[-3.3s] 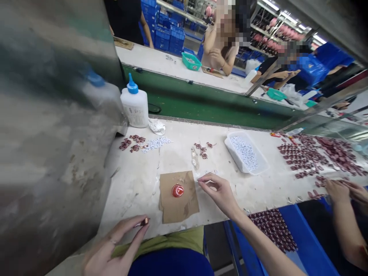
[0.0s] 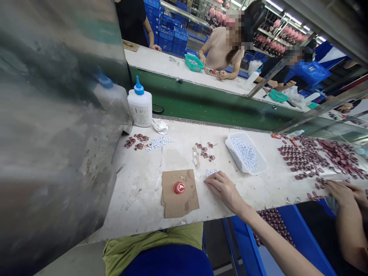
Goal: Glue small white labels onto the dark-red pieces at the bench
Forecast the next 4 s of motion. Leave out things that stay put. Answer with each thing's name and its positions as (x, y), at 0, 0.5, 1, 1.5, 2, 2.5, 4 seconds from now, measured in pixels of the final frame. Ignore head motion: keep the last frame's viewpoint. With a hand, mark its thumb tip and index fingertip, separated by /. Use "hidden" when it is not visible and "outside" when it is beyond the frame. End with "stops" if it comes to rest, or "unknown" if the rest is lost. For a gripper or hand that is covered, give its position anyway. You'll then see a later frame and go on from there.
small dark-red piece: hidden hidden hidden (153, 223) (170, 218) (173, 218) hidden
small white label: hidden hidden (183, 187) (183, 186) (177, 214) (175, 215) hidden
right hand: (208, 183)/(203, 182) (206, 182)/(205, 184) (189, 188)/(185, 189) (191, 189)/(187, 190) (183, 217)/(181, 219) (183, 223)/(176, 221) (211, 174)/(209, 174)

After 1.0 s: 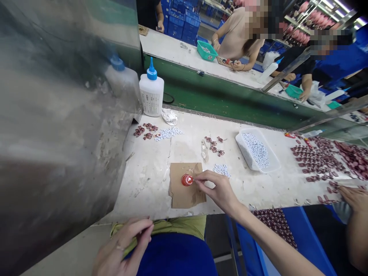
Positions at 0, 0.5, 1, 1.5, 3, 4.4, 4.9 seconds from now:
small dark-red piece: hidden (163, 211) (181, 208) (185, 208) hidden hidden hidden
small white label: (191, 179) (192, 178) (189, 205) (187, 206) hidden hidden hidden
small white label: hidden hidden hidden hidden hidden (206, 176) (191, 179)
right hand: (197, 181)/(194, 181) (200, 181)/(196, 182) (194, 208)/(194, 210) (195, 214)/(189, 211) (220, 168)/(217, 168) (208, 176)/(207, 178) (196, 180)/(193, 181)

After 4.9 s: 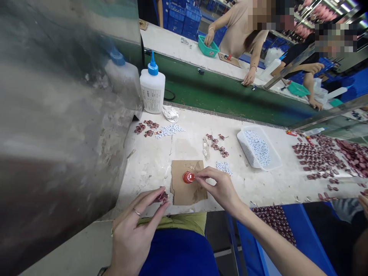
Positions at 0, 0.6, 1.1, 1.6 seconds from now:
small dark-red piece: (162, 198) (150, 194) (166, 198) (182, 205)
small white label: (193, 176) (193, 177) (195, 178) (191, 201)
left hand: (162, 204)/(164, 192) (154, 200)/(157, 188) (166, 200)/(172, 186) (184, 206)/(186, 200)
right hand: (198, 178)/(194, 178) (199, 178)/(195, 179) (198, 179)/(196, 180) (195, 206)/(192, 205)

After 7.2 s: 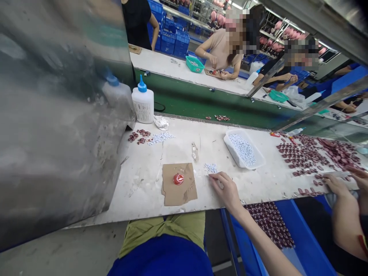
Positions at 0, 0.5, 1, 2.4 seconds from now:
small dark-red piece: hidden hidden (151, 223) (167, 207)
small white label: hidden hidden (187, 180) (176, 191)
right hand: (212, 178)/(208, 177) (208, 175)/(204, 178) (191, 181)/(190, 181) (181, 194)/(178, 194)

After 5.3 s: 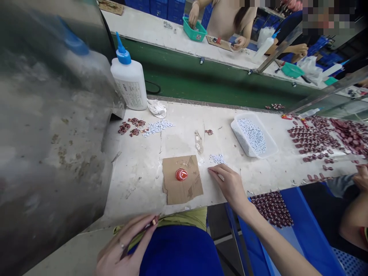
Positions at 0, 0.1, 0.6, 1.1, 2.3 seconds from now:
small dark-red piece: (153, 222) (155, 217) (158, 200) (165, 200) (173, 203)
small white label: hidden hidden (209, 171) (187, 174) (179, 200)
left hand: (153, 228)/(153, 217) (155, 222)/(157, 213) (158, 206)/(161, 198) (167, 203)/(169, 196) (175, 207)/(177, 200)
right hand: (212, 170)/(208, 171) (214, 171)/(209, 170) (212, 172)/(210, 174) (192, 176)/(189, 175) (184, 202)/(179, 203)

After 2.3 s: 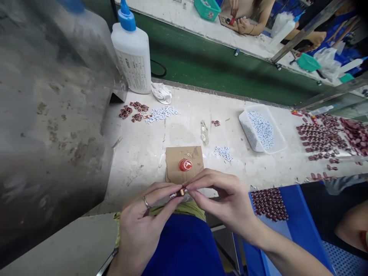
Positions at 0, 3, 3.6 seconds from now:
small white label: hidden (215, 163) (191, 164)
right hand: (191, 193)/(186, 193) (218, 165)/(215, 167) (197, 166)/(191, 166)

